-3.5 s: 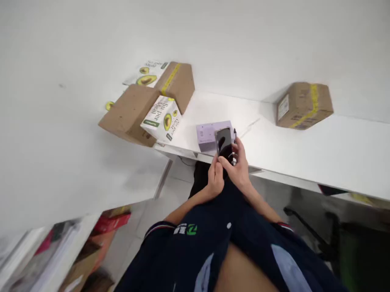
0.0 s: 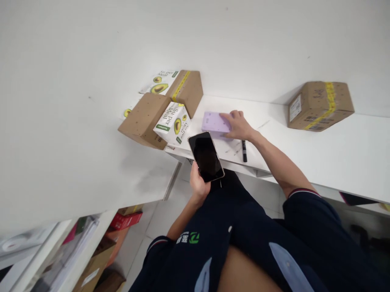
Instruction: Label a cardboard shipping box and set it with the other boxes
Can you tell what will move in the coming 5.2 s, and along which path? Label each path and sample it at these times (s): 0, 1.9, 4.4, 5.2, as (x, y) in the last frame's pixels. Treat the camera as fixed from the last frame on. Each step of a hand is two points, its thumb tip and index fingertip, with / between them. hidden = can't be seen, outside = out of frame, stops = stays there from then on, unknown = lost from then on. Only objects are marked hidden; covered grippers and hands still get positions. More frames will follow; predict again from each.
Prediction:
small purple box: (218, 124) (287, 107) stops
small white avocado-print box: (172, 123) (178, 123) (199, 141) (185, 140)
right hand: (223, 135)/(222, 113) (238, 154)/(237, 149) (219, 149)/(223, 135) (209, 154)/(209, 151)

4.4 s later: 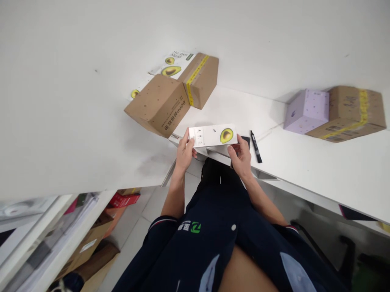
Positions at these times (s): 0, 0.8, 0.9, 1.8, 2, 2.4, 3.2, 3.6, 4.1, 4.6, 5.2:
small white avocado-print box: (213, 135) (197, 133) (199, 134) (210, 135) (211, 133) (211, 137) (203, 136) (203, 133) stops
black marker pen: (256, 146) (256, 146) (256, 146) (256, 146) (256, 146) (256, 146) (261, 140) (237, 133) (226, 138) (226, 138) (257, 141)
left hand: (191, 137)/(187, 129) (211, 141)/(208, 129) (216, 144)/(215, 132) (202, 146)/(189, 129) (208, 144)/(195, 127) (202, 139)/(201, 134) (210, 145)/(213, 136) (212, 144)/(212, 135) (213, 142)/(212, 135) stops
right hand: (229, 146)/(235, 132) (218, 150)/(217, 146) (217, 151)/(216, 147) (222, 152)/(228, 141) (222, 151)/(228, 138) (225, 151)/(228, 141) (262, 138)/(258, 131) (228, 133)/(231, 129) (220, 133)/(220, 134) (219, 133)/(220, 135) (256, 138)/(256, 131)

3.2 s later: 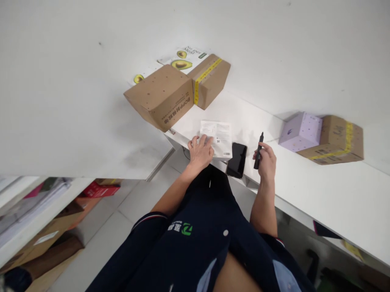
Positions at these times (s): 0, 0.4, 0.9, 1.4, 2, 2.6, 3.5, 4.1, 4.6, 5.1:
black smartphone: (237, 160) (237, 160) (237, 160) (237, 160) (237, 160) (237, 160) (239, 162) (228, 157) (221, 153) (221, 153)
black marker pen: (259, 152) (242, 141) (229, 144) (229, 144) (257, 152) (256, 156) (260, 162) stops
left hand: (209, 148)/(213, 139) (211, 147)/(213, 138) (213, 145)/(213, 138) (213, 146)/(212, 138) (212, 143)/(212, 136) (227, 169)/(225, 168) (229, 181)/(231, 172) (222, 184)/(223, 169) (217, 176)/(216, 164) (215, 176)/(215, 162)
right hand: (260, 150)/(257, 143) (232, 139)/(235, 136) (222, 138)/(221, 139) (221, 138)/(221, 140) (254, 149)/(255, 142) (253, 165)/(250, 156) (250, 156)/(228, 154) (238, 149)/(219, 152) (224, 159)/(224, 149) (230, 152)/(227, 151)

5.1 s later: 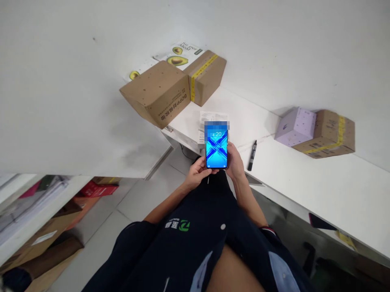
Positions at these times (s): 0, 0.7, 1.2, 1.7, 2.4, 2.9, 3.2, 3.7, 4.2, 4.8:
black smartphone: (217, 147) (220, 148) (217, 145) (226, 147) (236, 149) (238, 154) (238, 154) (238, 154) (237, 150) (239, 149)
small white avocado-print box: (212, 120) (212, 120) (212, 120) (212, 120) (215, 131) (225, 130) (279, 111) (285, 114) stops
long brown BOPP cardboard box: (156, 93) (156, 93) (156, 93) (156, 93) (156, 93) (156, 93) (156, 93) (157, 92) (162, 101) (204, 127)
left hand: (212, 170)/(212, 157) (216, 174)/(218, 161) (215, 171)/(215, 157) (222, 165)/(217, 160) (204, 139)/(197, 141) (210, 146)/(204, 143) (210, 148)/(208, 145) (162, 112)/(124, 93) (160, 123)/(132, 105) (192, 155)/(177, 126)
right hand: (226, 146)/(223, 145) (229, 141)/(209, 143) (230, 142)/(218, 142) unknown

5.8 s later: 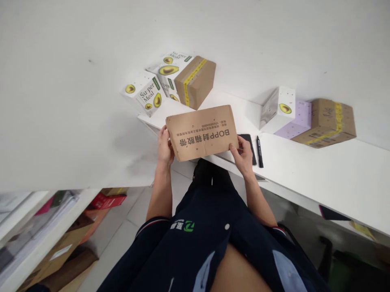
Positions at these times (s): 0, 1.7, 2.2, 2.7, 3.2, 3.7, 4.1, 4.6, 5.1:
long brown BOPP cardboard box: (202, 133) (208, 132) (207, 130) (207, 130) (210, 124) (196, 123) (211, 123) (213, 120) (213, 119)
left hand: (167, 131)/(171, 123) (183, 148)/(168, 124) (186, 146)/(174, 124) (181, 140)/(171, 127) (176, 145)/(168, 124) (197, 150)/(189, 131) (216, 145)/(211, 134) (220, 139)/(216, 129) (220, 140)/(215, 130)
right hand: (231, 145)/(235, 136) (241, 145)/(246, 128) (226, 149)/(239, 126) unknown

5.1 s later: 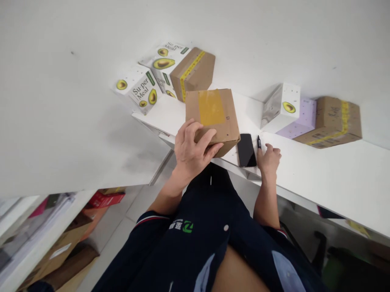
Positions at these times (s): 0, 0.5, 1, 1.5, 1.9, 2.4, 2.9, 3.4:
black smartphone: (246, 150) (246, 150) (246, 150) (246, 150) (246, 150) (246, 150) (246, 150) (243, 157)
black marker pen: (260, 147) (284, 141) (266, 129) (264, 129) (272, 129) (272, 153) (273, 151) (271, 157)
left hand: (219, 145)/(213, 133) (220, 143)/(214, 133) (220, 144)/(214, 132) (220, 145)/(213, 134) (220, 144)/(214, 133) (218, 134)/(212, 120) (209, 151)/(206, 143) (229, 169)/(231, 163)
right hand: (260, 150)/(264, 144) (278, 140)/(278, 130) (251, 121)/(243, 123) (237, 125)/(237, 126) (251, 122)/(246, 126) (272, 153)/(270, 144) (259, 154)/(263, 142) (238, 160)/(251, 144)

